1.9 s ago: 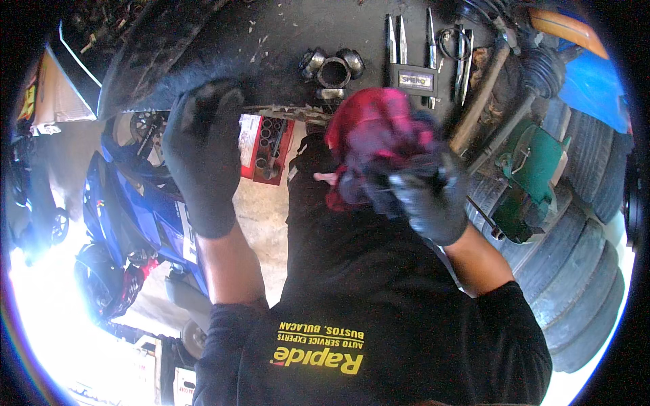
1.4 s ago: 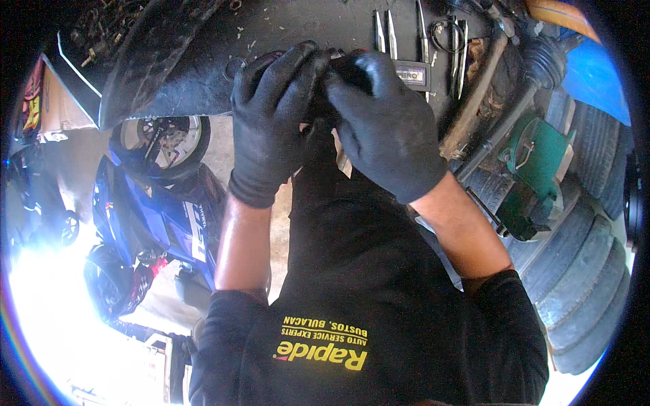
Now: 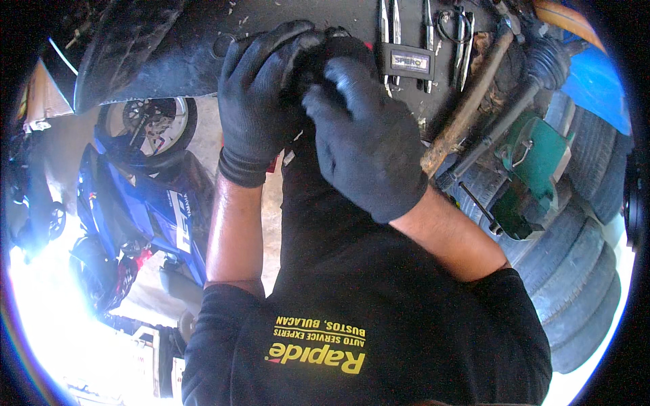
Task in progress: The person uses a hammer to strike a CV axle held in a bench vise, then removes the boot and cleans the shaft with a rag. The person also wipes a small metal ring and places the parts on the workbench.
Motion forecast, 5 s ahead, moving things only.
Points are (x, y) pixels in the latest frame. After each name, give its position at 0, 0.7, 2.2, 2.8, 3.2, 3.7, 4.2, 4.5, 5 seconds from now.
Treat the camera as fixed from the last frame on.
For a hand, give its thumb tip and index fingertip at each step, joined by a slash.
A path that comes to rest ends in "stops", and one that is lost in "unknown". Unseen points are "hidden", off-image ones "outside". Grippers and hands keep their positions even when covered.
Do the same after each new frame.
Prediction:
red and black rag: (340, 59) (341, 75) (361, 75) outside outside stops
three-roller metal tripod joint: (320, 46) (328, 47) (327, 54) (322, 50) (319, 49) (478, 293) (518, 330) (524, 322) (532, 324)
left hand: (313, 81)/(320, 37) (311, 79)/(317, 38) (323, 85)/(306, 35) (329, 88)/(300, 35) (340, 59)/(311, 15) (438, 320)/(479, 284) (522, 342)/(543, 306) (530, 337)/(545, 297) (517, 327)/(542, 323)
right hand: (322, 116)/(316, 90) (316, 134)/(306, 110) (370, 97)/(364, 62) unknown

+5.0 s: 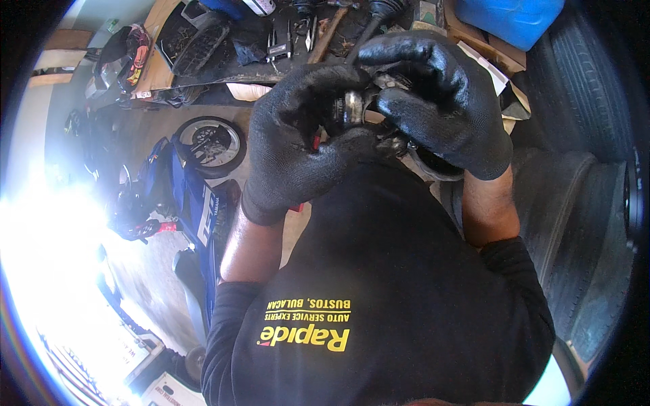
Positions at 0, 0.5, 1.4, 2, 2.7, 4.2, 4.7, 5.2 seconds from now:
three-roller metal tripod joint: (374, 108) (362, 121) (367, 113) (344, 86) (338, 93) (352, 99) (353, 100) (360, 103)
left hand: (361, 138)/(354, 74) (329, 133)/(342, 86) (359, 147)/(330, 78) (337, 114)/(304, 67) (354, 115)/(314, 59) (323, 101)/(315, 70) (324, 110)/(327, 86) (335, 115)/(325, 85)
right hand: (385, 98)/(371, 60) (385, 94)/(362, 69) (390, 126)/(366, 47) (356, 143)/(376, 51) (349, 142)/(368, 73) (355, 140)/(371, 72) (360, 135)/(371, 69) (364, 140)/(379, 74)

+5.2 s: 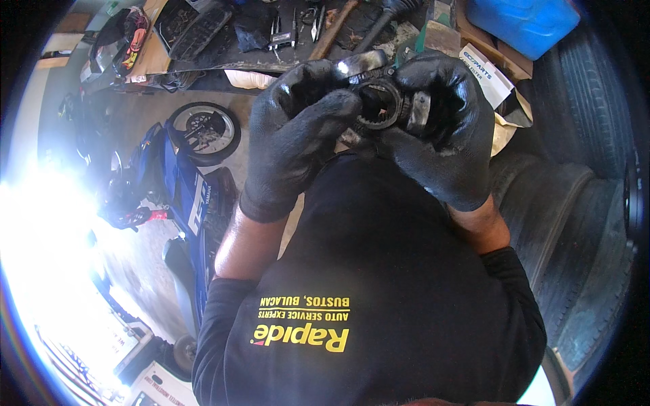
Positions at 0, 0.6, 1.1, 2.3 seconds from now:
three-roller metal tripod joint: (377, 105) (377, 106) (376, 121) (348, 135)
left hand: (348, 115)/(339, 82) (339, 116)/(334, 78) (338, 152)/(332, 89) (340, 163)/(332, 119)
right hand: (379, 146)/(402, 77) (384, 147)/(410, 84) (379, 163)/(405, 105) (371, 123)/(366, 108)

